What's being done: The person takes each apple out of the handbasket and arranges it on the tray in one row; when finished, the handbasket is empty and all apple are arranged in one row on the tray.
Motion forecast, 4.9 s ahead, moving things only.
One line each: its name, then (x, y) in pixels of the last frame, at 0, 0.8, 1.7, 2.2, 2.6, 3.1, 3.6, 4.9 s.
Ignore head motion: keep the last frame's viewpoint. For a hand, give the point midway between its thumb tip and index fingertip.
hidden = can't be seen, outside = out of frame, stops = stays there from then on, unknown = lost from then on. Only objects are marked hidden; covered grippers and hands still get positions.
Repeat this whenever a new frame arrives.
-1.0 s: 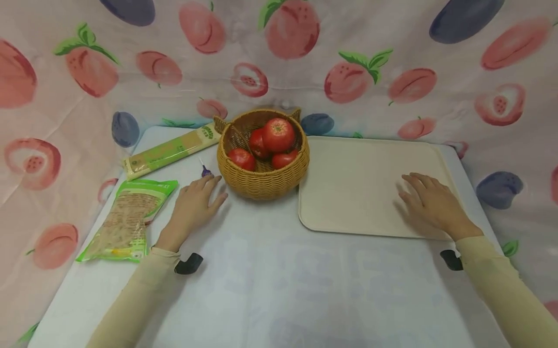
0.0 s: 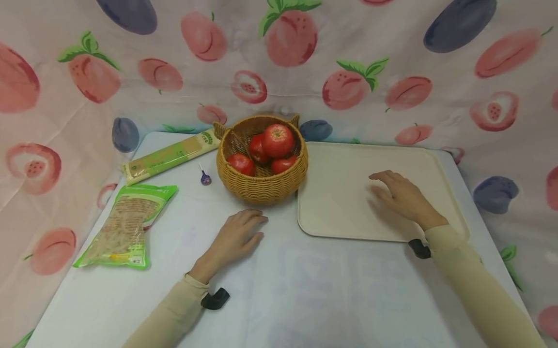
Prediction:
red apple: (277, 141) (277, 141) (277, 141) (277, 141) (276, 143) (275, 144) (274, 141) (291, 139)
left hand: (266, 226) (299, 233) (311, 236) stops
right hand: (372, 184) (351, 174) (307, 143) (279, 136) (271, 145) (271, 146) (271, 141) (296, 137)

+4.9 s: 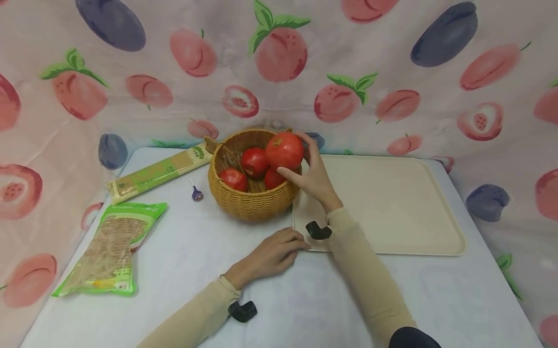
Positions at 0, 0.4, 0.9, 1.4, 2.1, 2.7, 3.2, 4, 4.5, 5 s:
red apple: (284, 152) (301, 153) (311, 158) (321, 159) (327, 165) (325, 175) (326, 180) stops
right hand: (290, 151) (306, 152) (315, 158) (323, 158) (329, 164) (328, 173) (328, 178) (330, 179) (336, 165) (322, 161)

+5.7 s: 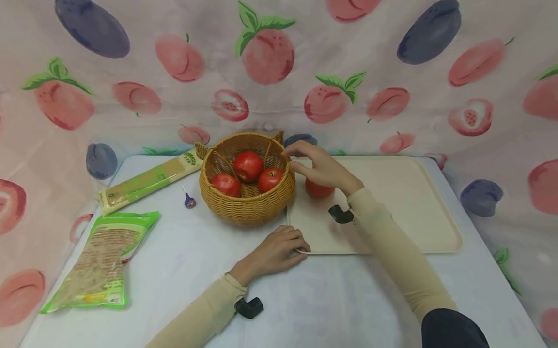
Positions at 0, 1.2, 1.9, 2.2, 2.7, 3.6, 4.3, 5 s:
red apple: (270, 180) (270, 180) (268, 181) (268, 181) (267, 181) (260, 176) (257, 167) (265, 161)
right hand: (288, 162) (265, 173) (264, 177) (267, 178) (267, 178) (255, 177) (254, 168) (258, 161)

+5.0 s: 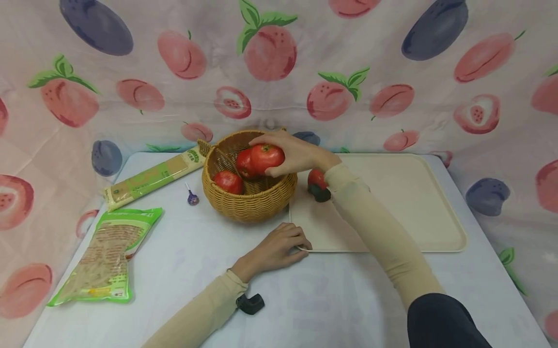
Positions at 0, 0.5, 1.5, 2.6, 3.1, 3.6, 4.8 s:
red apple: (267, 159) (278, 152) (301, 150) (331, 159) (341, 163) (347, 166) (355, 174)
right hand: (260, 159) (268, 152) (295, 147) (326, 154) (337, 158) (342, 160) (352, 167)

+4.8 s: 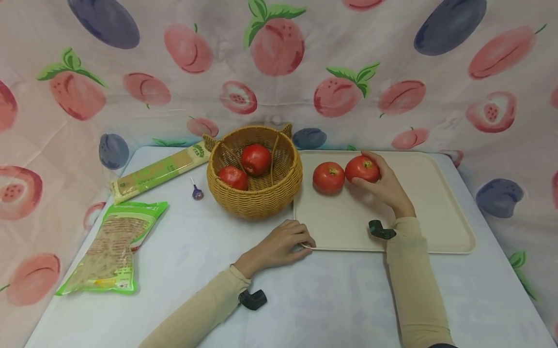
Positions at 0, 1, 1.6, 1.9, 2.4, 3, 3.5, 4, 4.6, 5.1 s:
right hand: (359, 165) (357, 171) (357, 170) (356, 171) (360, 165) (341, 161) (314, 161) (301, 157) (281, 157) (270, 161)

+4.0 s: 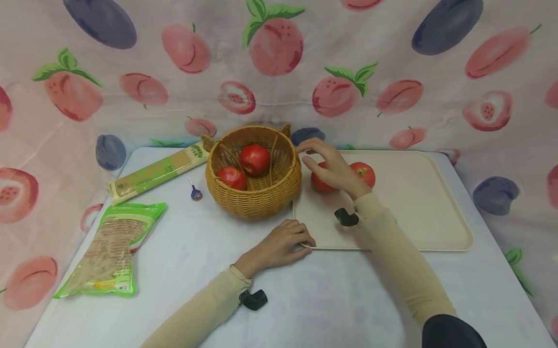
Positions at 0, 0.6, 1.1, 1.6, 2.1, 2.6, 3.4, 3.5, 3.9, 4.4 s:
right hand: (300, 156) (280, 157) (269, 161) (267, 163) (264, 163) (256, 158) (253, 160) (253, 160) (252, 163) (254, 169)

